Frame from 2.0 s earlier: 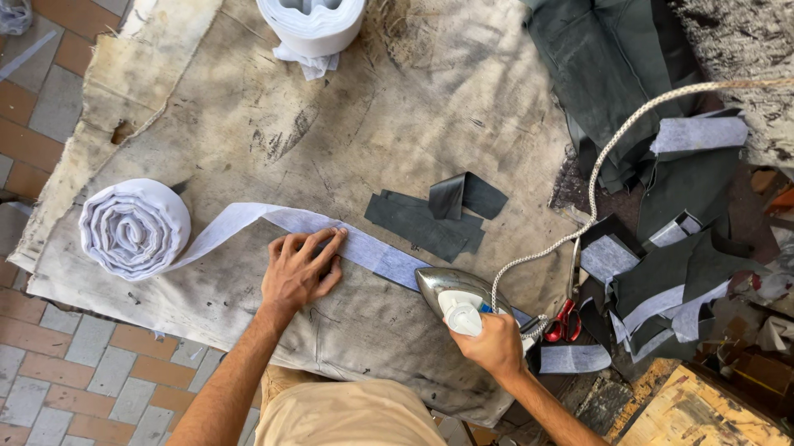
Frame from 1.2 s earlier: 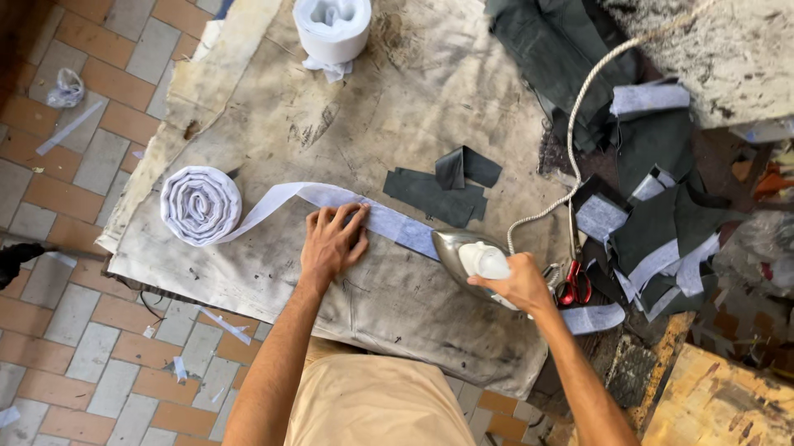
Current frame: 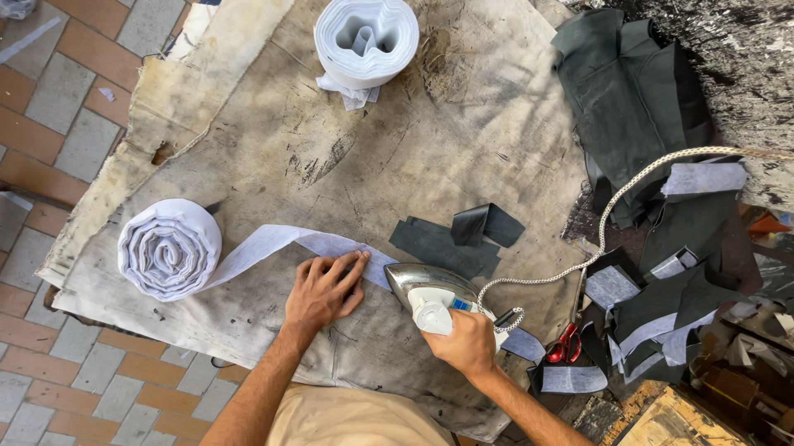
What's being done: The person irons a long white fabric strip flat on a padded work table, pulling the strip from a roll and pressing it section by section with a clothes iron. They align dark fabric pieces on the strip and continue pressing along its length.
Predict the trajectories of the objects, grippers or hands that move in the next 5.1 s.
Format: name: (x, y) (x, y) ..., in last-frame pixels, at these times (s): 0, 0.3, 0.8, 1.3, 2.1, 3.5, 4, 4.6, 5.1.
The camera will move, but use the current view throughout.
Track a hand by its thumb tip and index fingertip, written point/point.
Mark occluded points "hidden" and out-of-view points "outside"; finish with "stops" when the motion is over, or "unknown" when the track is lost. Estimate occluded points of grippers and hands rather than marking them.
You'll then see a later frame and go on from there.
white clothes iron: (434, 297) (435, 302) (438, 284) (551, 389) (594, 438) stops
long white fabric strip: (360, 256) (358, 257) (371, 238) (423, 255) (434, 269) (473, 305) (422, 303) (431, 311) (413, 304)
loosely wound white fabric roll: (169, 249) (169, 249) (169, 249) (169, 249) (169, 249) (227, 268) (242, 285) stops
left hand: (359, 285)/(365, 254) (357, 285)/(362, 253) (356, 256)/(362, 227) (366, 244)/(373, 214) (364, 250)/(376, 215) (289, 233)/(275, 207) (353, 289)/(349, 264) (363, 300)/(371, 268) (299, 275)/(300, 256)
right hand: (421, 320)/(441, 327) (418, 320)/(438, 326) (416, 292)/(442, 285) (539, 400)/(565, 398) (536, 356)/(566, 349) (682, 379)/(687, 371) (457, 251)/(461, 236) (500, 332)/(511, 321) (491, 338)/(519, 323)

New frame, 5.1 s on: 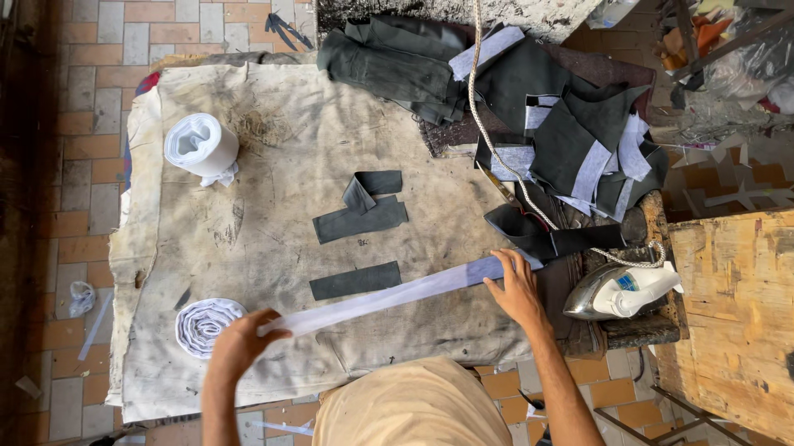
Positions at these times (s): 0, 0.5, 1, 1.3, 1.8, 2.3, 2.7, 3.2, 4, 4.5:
long white fabric strip: (391, 296) (387, 277) (383, 277) (373, 281) (371, 279) (372, 280) (380, 279) (374, 279) (376, 283) (386, 280)
left hand: (287, 328)/(283, 316) (286, 302)/(291, 271) (283, 302)/(280, 293) (271, 298)/(267, 295) (264, 294)/(259, 295) (266, 301)/(273, 278) (337, 309)/(324, 291) (302, 307)/(284, 283) (291, 302)/(266, 280) (293, 298)/(268, 276)
right hand: (482, 281)/(492, 254) (440, 283)/(444, 261) (436, 280)/(435, 259) (429, 283)/(427, 263) (426, 284)/(424, 264) (426, 284)/(423, 264) (425, 285)/(422, 264) (425, 284)/(422, 264) (423, 288)/(416, 270) (467, 276)/(480, 252)

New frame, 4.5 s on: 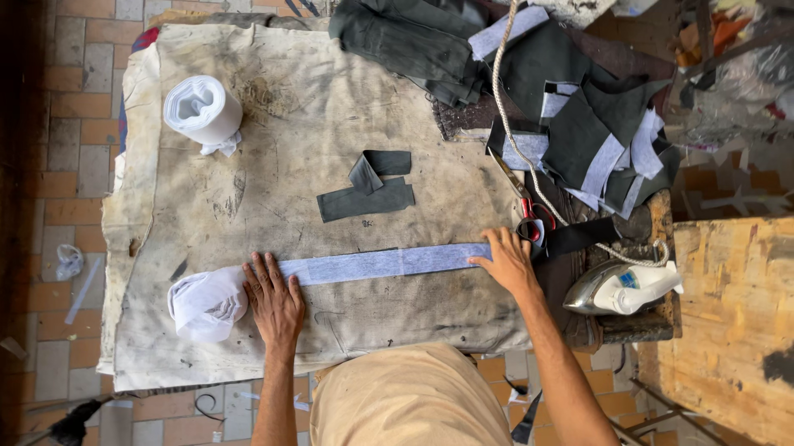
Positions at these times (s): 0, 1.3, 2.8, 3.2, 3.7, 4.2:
white clothes iron: (623, 289) (623, 289) (621, 290) (627, 319) (456, 261) (391, 266)
long white fabric strip: (387, 263) (383, 263) (388, 261) (386, 258) (360, 257) (337, 270)
left hand: (292, 275)/(267, 252) (310, 283)/(286, 259) (306, 296)/(293, 273) (314, 290)/(300, 267) (319, 287)/(307, 261) (325, 301)/(317, 272)
right hand: (468, 263)/(484, 240) (417, 273)/(422, 256) (656, 319)/(642, 284) (631, 332)/(642, 316) (449, 281)/(480, 261) (382, 286)/(396, 270)

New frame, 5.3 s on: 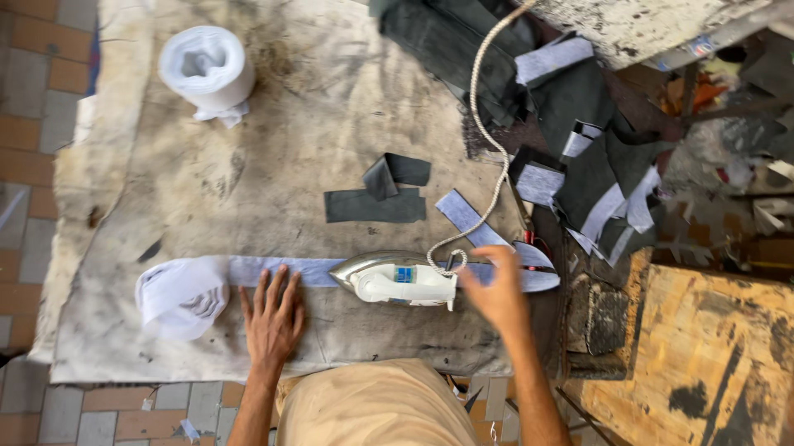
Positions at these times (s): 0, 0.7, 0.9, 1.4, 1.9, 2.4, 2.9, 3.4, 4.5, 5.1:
white clothes iron: (395, 280) (390, 279) (386, 275) (381, 271) (353, 275) (350, 286) (348, 282) (400, 284) (398, 279) (578, 331)
long white fabric strip: (316, 273) (320, 275) (318, 270) (320, 254) (318, 268) (320, 303) (293, 287) (326, 272) (314, 268) (377, 256)
left hand: (298, 304)/(294, 274) (290, 302)/(280, 272) (288, 296)/(277, 267) (292, 284)/(280, 257) (309, 300)/(296, 275) (309, 323)/(298, 305) (290, 307)/(279, 289) (283, 297)/(271, 275) (266, 289)/(256, 267) (252, 303)/(239, 271)
right hand: (459, 275)/(479, 254) (381, 306)/(402, 289) (385, 300)/(401, 282) (375, 281)/(391, 270) (343, 295)/(378, 289) (337, 315)/(365, 308) (323, 303)/(351, 293) (383, 309)/(408, 296) (365, 294)/(392, 281) (574, 366)/(568, 334)

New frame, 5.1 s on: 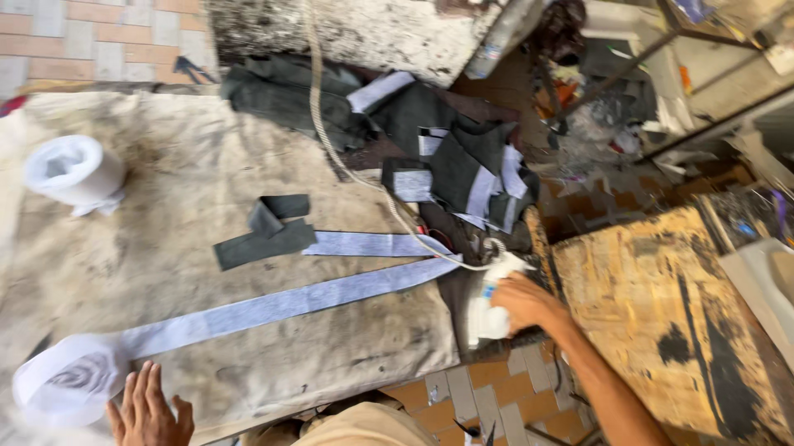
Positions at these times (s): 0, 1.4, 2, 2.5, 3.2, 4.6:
white clothes iron: (494, 301) (516, 299) stops
long white fabric strip: (298, 302) (317, 297) (331, 298) (333, 308) (318, 322) (304, 336)
dark rectangular fabric piece: (264, 245) (264, 245) (274, 278) (261, 273) (219, 251) (219, 251)
left hand: (176, 387)/(153, 355) (214, 359)/(207, 337) (266, 270)/(262, 268) (256, 263)/(254, 263) (213, 328)/(202, 309) (214, 384)/(189, 374)
right hand: (513, 338)/(498, 312) (265, 326)/(261, 290) (273, 341)/(268, 303) (263, 344)/(267, 304) (359, 333)/(369, 298) (355, 334)/(366, 319)

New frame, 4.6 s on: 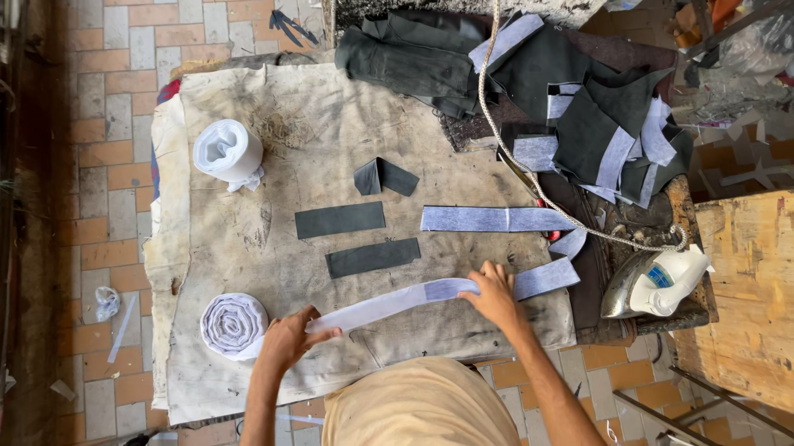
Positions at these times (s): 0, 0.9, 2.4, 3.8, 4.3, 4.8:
long white fabric strip: (409, 297) (413, 285) (389, 269) (393, 257) (414, 249) (406, 254)
loosely wound white fabric roll: (233, 326) (222, 339) (227, 335) stops
left hand: (338, 335)/(316, 324) (278, 289)/(260, 305) (280, 288)/(270, 291) (343, 276)/(347, 254) (379, 279)/(375, 253) (380, 284)/(375, 257)
right hand: (459, 299)/(469, 285) (516, 243)/(531, 237) (466, 251)/(480, 252) (418, 249)/(456, 226) (460, 247)/(470, 236) (671, 323)/(654, 302)

